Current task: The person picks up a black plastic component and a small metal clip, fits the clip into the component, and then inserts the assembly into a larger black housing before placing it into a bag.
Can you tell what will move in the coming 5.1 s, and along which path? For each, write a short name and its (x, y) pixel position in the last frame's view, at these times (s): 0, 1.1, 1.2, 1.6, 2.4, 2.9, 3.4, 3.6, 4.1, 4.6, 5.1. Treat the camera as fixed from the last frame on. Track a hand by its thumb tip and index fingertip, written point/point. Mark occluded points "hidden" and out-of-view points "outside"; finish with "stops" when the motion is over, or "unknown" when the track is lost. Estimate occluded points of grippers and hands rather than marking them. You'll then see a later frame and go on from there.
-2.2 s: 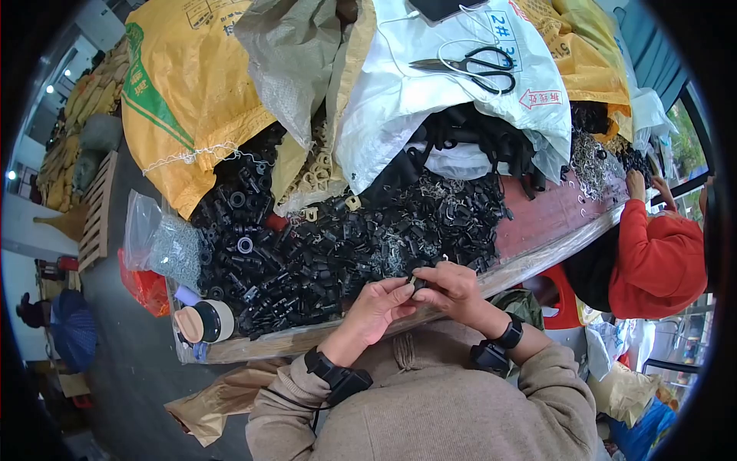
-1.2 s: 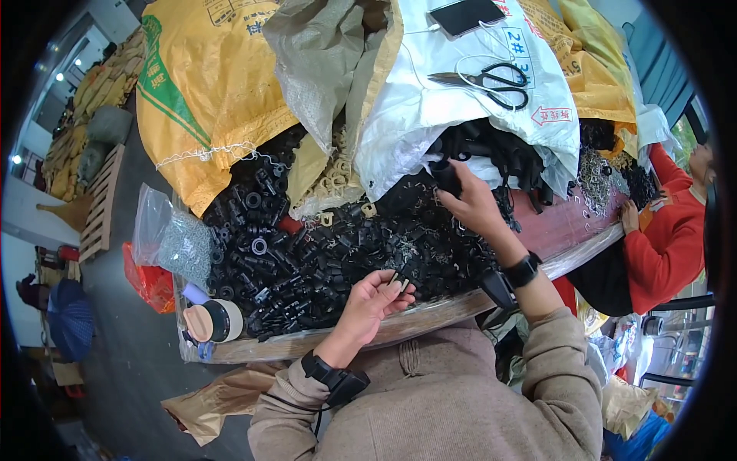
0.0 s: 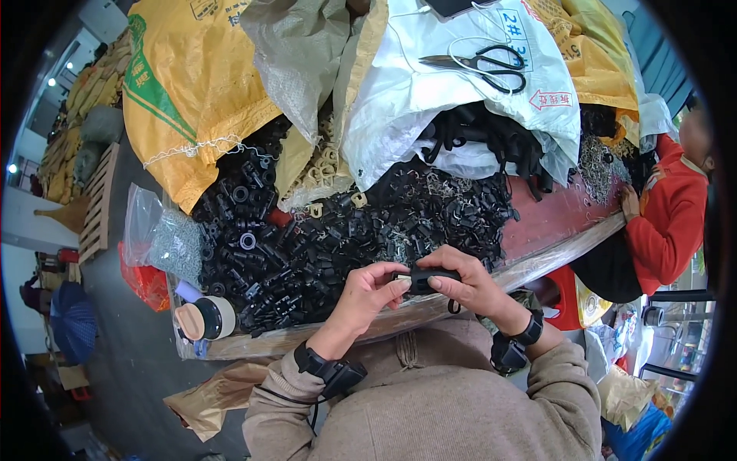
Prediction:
black cylindrical housing with strap: (434, 280) (431, 291) (431, 290) (491, 289) hidden hidden hidden hidden hidden hidden hidden
black plastic tubular core: hidden hidden hidden hidden hidden hidden hidden hidden hidden (286, 231) (352, 267)
left hand: (406, 284)/(409, 271) (422, 295)/(399, 241) (422, 294)/(398, 242) (420, 287)/(406, 257) (326, 215)/(318, 197) (295, 209)/(290, 191) (285, 227)/(280, 218) (287, 236)/(287, 222) (290, 243)/(290, 228) (279, 225)/(280, 210) (336, 257)/(348, 236)
right hand: (430, 290)/(422, 268) (453, 316)/(404, 263) (454, 317)/(407, 261) (518, 274)/(470, 258) (506, 320)/(498, 303) (438, 262)/(441, 257) (414, 260)/(413, 255) (411, 260)/(412, 256) (403, 261)/(404, 255) (407, 259)/(409, 253) (408, 264)/(410, 261)

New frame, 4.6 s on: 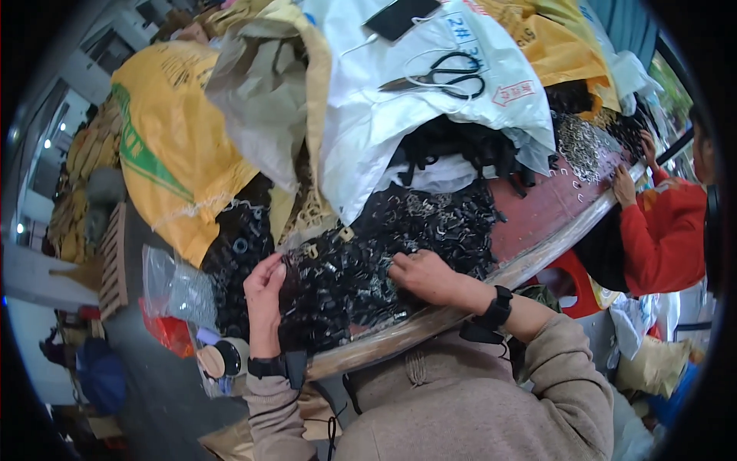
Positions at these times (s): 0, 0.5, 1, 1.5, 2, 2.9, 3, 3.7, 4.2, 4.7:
black plastic tubular core: (287, 272) (347, 296) (374, 294) (381, 300) (384, 303) (376, 296) (375, 298) (391, 291) (400, 302) (406, 301)
left hand: (280, 267)/(279, 254) (331, 289)/(340, 268) (365, 296)/(375, 281) (399, 300)/(397, 294) (395, 298)/(390, 292) (395, 294)/(393, 295) (394, 295)/(393, 296) (384, 289)/(401, 279) (392, 300)/(406, 294) (396, 306)/(408, 295)
right hand: (402, 280)/(402, 274) (404, 285)/(406, 281) (403, 280)/(405, 280) (402, 289)/(404, 298) (399, 289)/(401, 299) (404, 298)/(405, 295) (404, 300)/(405, 297) (410, 297)/(410, 292) (410, 309)/(409, 305) (414, 309)/(416, 305)

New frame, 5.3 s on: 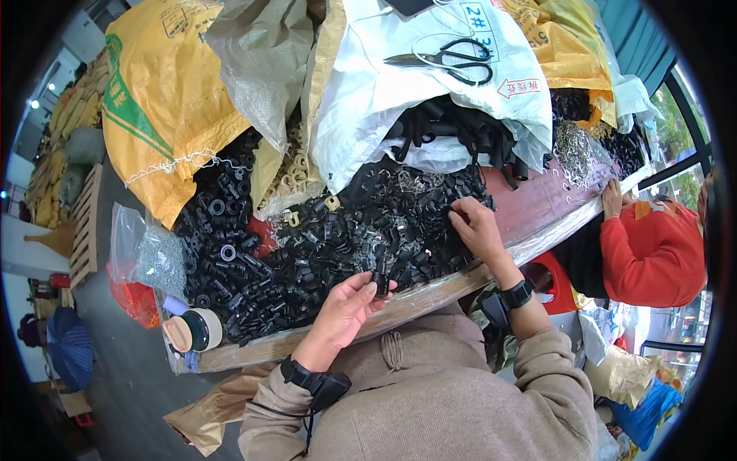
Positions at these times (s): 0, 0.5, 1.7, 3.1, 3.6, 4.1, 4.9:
black plastic tubular core: (381, 278) hidden (392, 261) (393, 271) (412, 263) (367, 240) (393, 261)
beige plastic clip: (332, 203) (332, 203) (332, 203) (332, 203) (358, 223) (384, 244) (402, 265)
right hand: (454, 217)/(454, 207) (454, 217)/(456, 211) (414, 257)/(415, 263) (404, 285)/(411, 275) (401, 275)/(408, 267) (386, 249)/(387, 243) (408, 260)/(403, 254)

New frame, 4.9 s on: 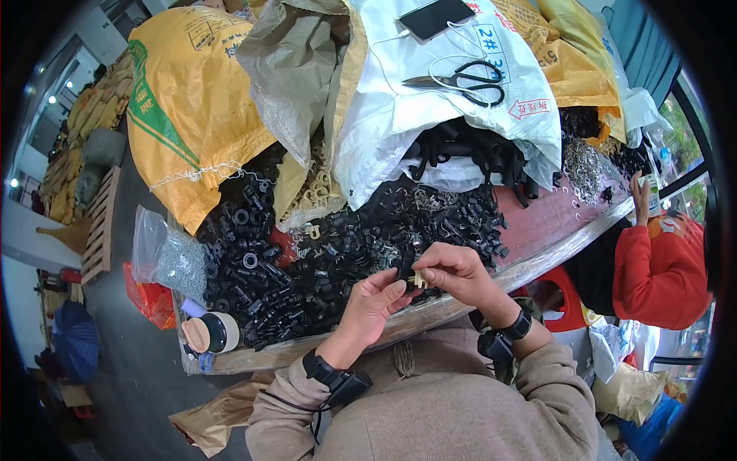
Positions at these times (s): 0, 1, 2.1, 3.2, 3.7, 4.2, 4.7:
black plastic tubular core: (409, 274) (401, 274) (417, 273) (398, 271) (391, 272) (388, 270) (391, 275)
beige plastic clip: (417, 279) (402, 282) (419, 277) (397, 280) (387, 280) (382, 278) (389, 281)
black cylindrical housing with strap: hidden hidden hidden (514, 172) (505, 181) (517, 193) (520, 203)
left hand: (401, 283)/(406, 271) (399, 283)/(409, 280) (411, 276)/(413, 267) (389, 272)/(398, 274) (383, 270)/(393, 270) (377, 271)/(385, 267) (383, 274)/(388, 268)
right hand: (424, 273)/(418, 267) (457, 262)/(461, 243) (427, 280)/(430, 289) (506, 179)/(516, 176) (499, 189)/(513, 167) (509, 200)/(524, 180) (532, 197)/(514, 182)

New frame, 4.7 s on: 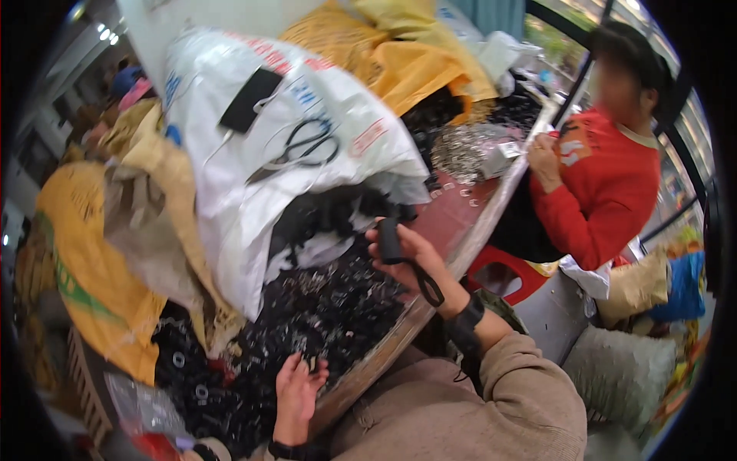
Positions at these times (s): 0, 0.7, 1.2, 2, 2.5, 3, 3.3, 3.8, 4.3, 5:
black plastic tubular core: (310, 358) (327, 365) (331, 367) hidden hidden hidden hidden hidden hidden hidden
beige plastic clip: (312, 364) (330, 367) (331, 365) hidden hidden hidden hidden hidden hidden hidden
black cylindrical housing with strap: (389, 241) (357, 352) (358, 357) (343, 366) (342, 372) (347, 369) (347, 381) (353, 381) (380, 366) hidden
left hand: (301, 363)/(306, 354) (333, 370)/(331, 356) (335, 368)/(334, 355) (321, 364)/(321, 350) (320, 355)/(322, 346) (296, 334)/(316, 326) (300, 324)/(320, 314) (314, 330)/(341, 320) (310, 339)/(318, 325) (245, 384)/(234, 374)
right hand: (397, 230)/(375, 224) (338, 326)/(330, 344) (344, 327)/(337, 352) (338, 329)/(326, 333) (346, 397)/(307, 358) (357, 384)/(320, 352) (361, 395)/(321, 367) (362, 389)/(331, 372) (388, 364)/(368, 354) (433, 357)/(419, 344)

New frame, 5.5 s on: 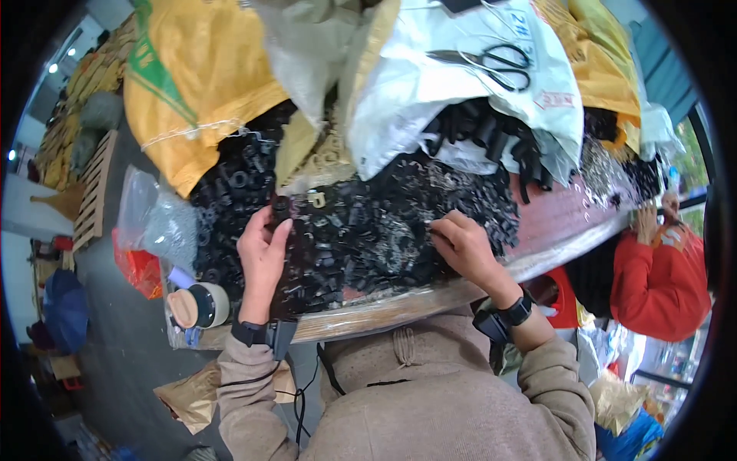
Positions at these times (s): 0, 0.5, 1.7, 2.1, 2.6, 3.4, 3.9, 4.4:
black plastic tubular core: (280, 212) (331, 251) (385, 266) (376, 265) (402, 261) (416, 277) (412, 272) (406, 258)
left hand: (291, 224)/(279, 207) (307, 243)/(322, 240) (407, 270)/(403, 263) (403, 264)/(397, 264) (410, 263)/(411, 258) (409, 280)/(421, 267) (405, 276)/(417, 266) (396, 270)/(408, 261)
right hand: (439, 242)/(439, 231) (432, 241)/(434, 235) (415, 259)/(401, 244) (412, 263)/(405, 258) (424, 268)/(424, 272) (422, 290)/(428, 285) (423, 278)/(425, 273) (460, 190)/(463, 184)

